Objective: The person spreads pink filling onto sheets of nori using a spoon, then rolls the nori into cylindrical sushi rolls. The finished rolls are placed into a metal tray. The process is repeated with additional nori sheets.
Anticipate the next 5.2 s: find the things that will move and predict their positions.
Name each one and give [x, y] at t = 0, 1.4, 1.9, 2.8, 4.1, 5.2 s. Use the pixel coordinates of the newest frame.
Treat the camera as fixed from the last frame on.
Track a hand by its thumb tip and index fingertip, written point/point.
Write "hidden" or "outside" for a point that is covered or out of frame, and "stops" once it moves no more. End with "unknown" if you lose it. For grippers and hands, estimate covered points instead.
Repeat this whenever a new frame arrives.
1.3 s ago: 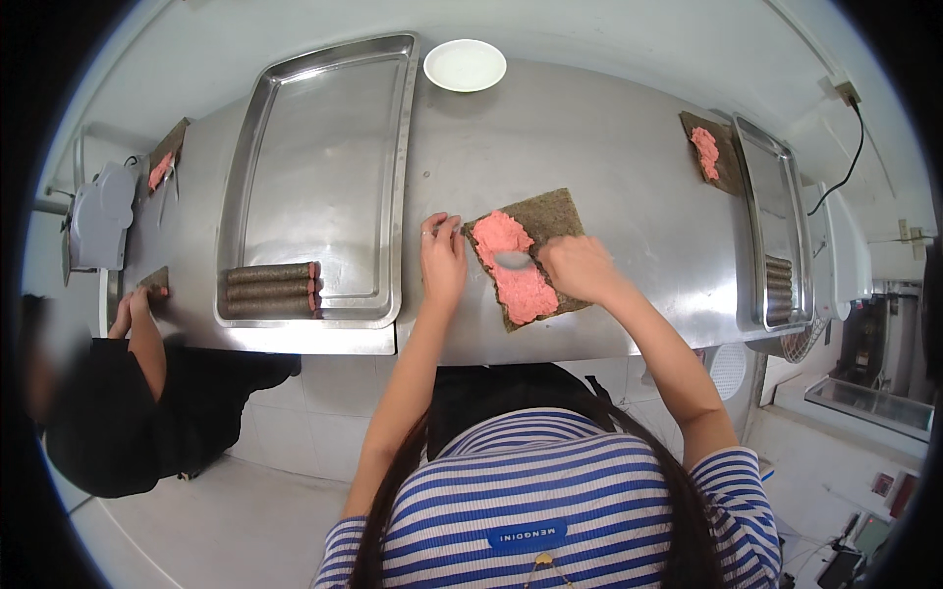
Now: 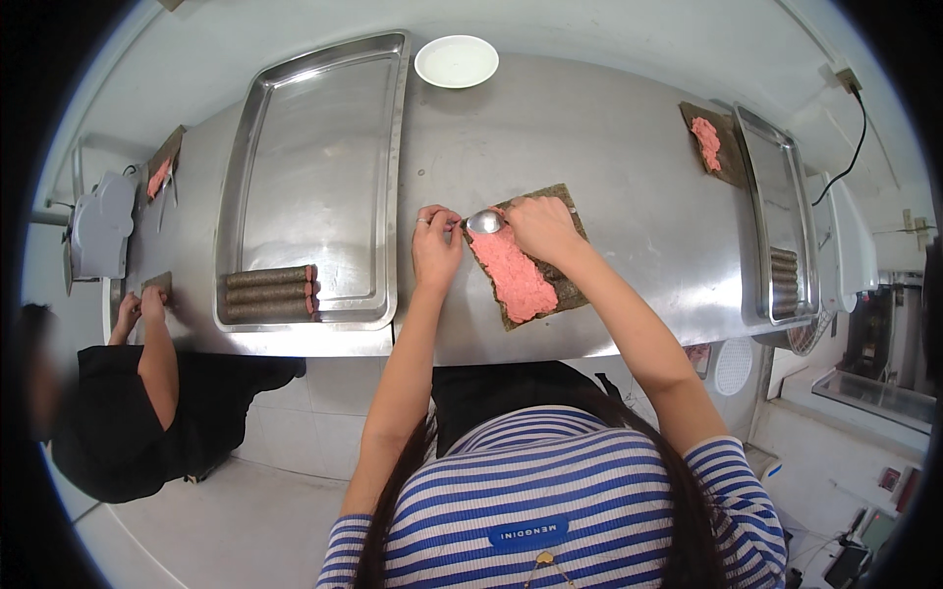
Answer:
metal spoon: [498, 221] [533, 201] [533, 267] [518, 214] [531, 220] [579, 306]
left hand: [457, 226]/[456, 221] [457, 226]/[456, 221] [456, 227]/[456, 220] [456, 226]/[458, 219] [491, 197]/[500, 180] [526, 244]/[529, 216]
right hand: [522, 223]/[522, 222] [553, 209]/[553, 207] [554, 272]/[555, 273] [537, 221]/[537, 219] [547, 223]/[550, 229] [599, 311]/[597, 316]

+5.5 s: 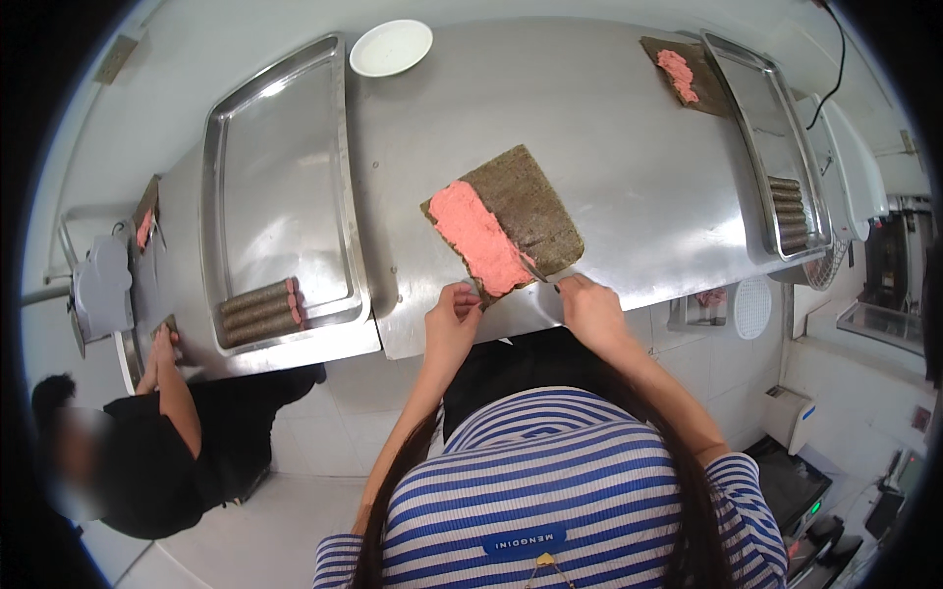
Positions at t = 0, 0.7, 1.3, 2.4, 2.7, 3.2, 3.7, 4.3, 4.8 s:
metal spoon: [541, 277] [519, 284] [529, 278] [504, 247] [494, 229] [462, 181] [484, 184] [469, 206] [491, 180]
left hand: [476, 306]/[467, 288] [475, 305]/[462, 284] [481, 303]/[467, 284] [485, 302]/[470, 293] [487, 299]/[473, 289] [472, 293]/[464, 280] [431, 244]/[427, 218] [430, 242]/[426, 218] [439, 239]/[426, 217]
right hand: [565, 293]/[565, 290] [539, 291]/[534, 287] [554, 274]/[546, 275] [523, 235]/[527, 233] [515, 224]/[518, 222] [480, 181]/[484, 180] [502, 189]/[501, 183] [488, 203]/[489, 199] [512, 185]/[511, 181]

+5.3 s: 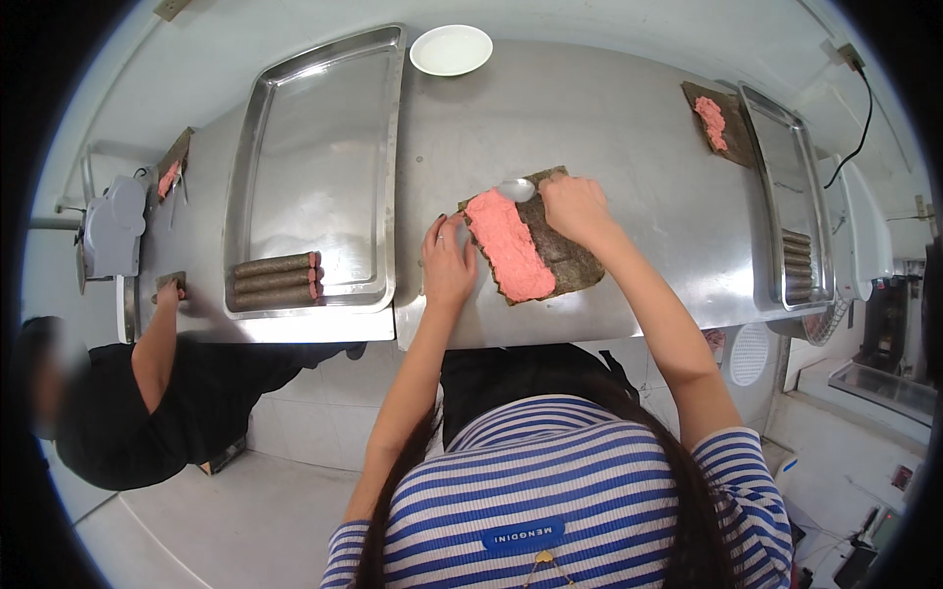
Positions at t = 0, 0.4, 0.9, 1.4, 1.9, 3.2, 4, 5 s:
metal spoon: [533, 188] [539, 258] [534, 241] [531, 191] [521, 182] [567, 281] [558, 274] [545, 255]
right hand: [552, 203]/[552, 200] [561, 267]/[562, 265] [558, 243]/[557, 244] [552, 195]/[549, 193] [539, 187]/[536, 185] [589, 288]/[586, 291] [583, 276]/[576, 274] [565, 248]/[556, 248]

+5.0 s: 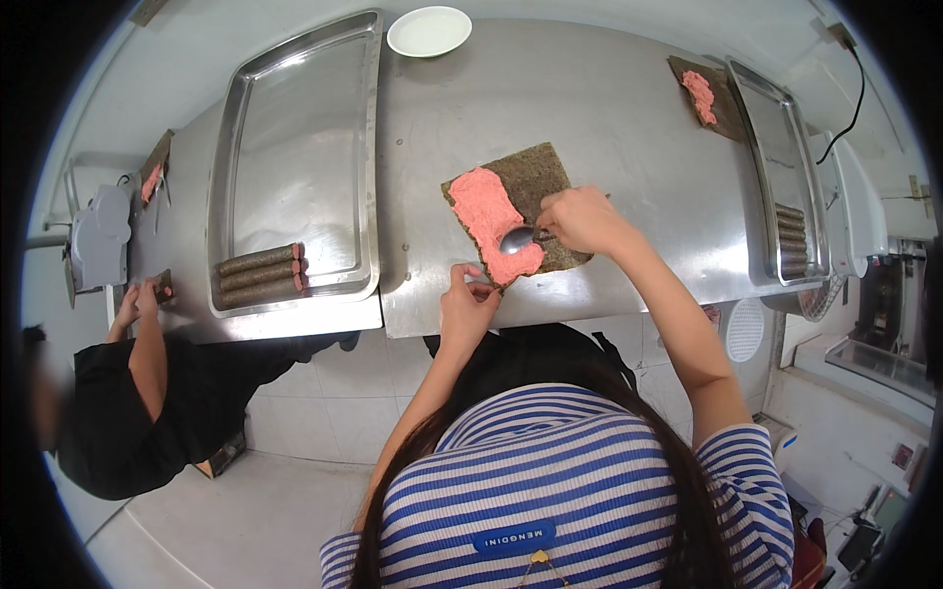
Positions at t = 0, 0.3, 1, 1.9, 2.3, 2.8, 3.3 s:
metal spoon: [535, 233] [511, 200] [481, 166] [560, 247] [547, 255] [521, 211] [486, 165]
right hand: [556, 225]/[546, 225] [533, 193]/[521, 193] [497, 162]/[495, 161] [578, 247]/[573, 249] [573, 254]/[569, 254] [541, 207]/[539, 207] [506, 166]/[507, 163]

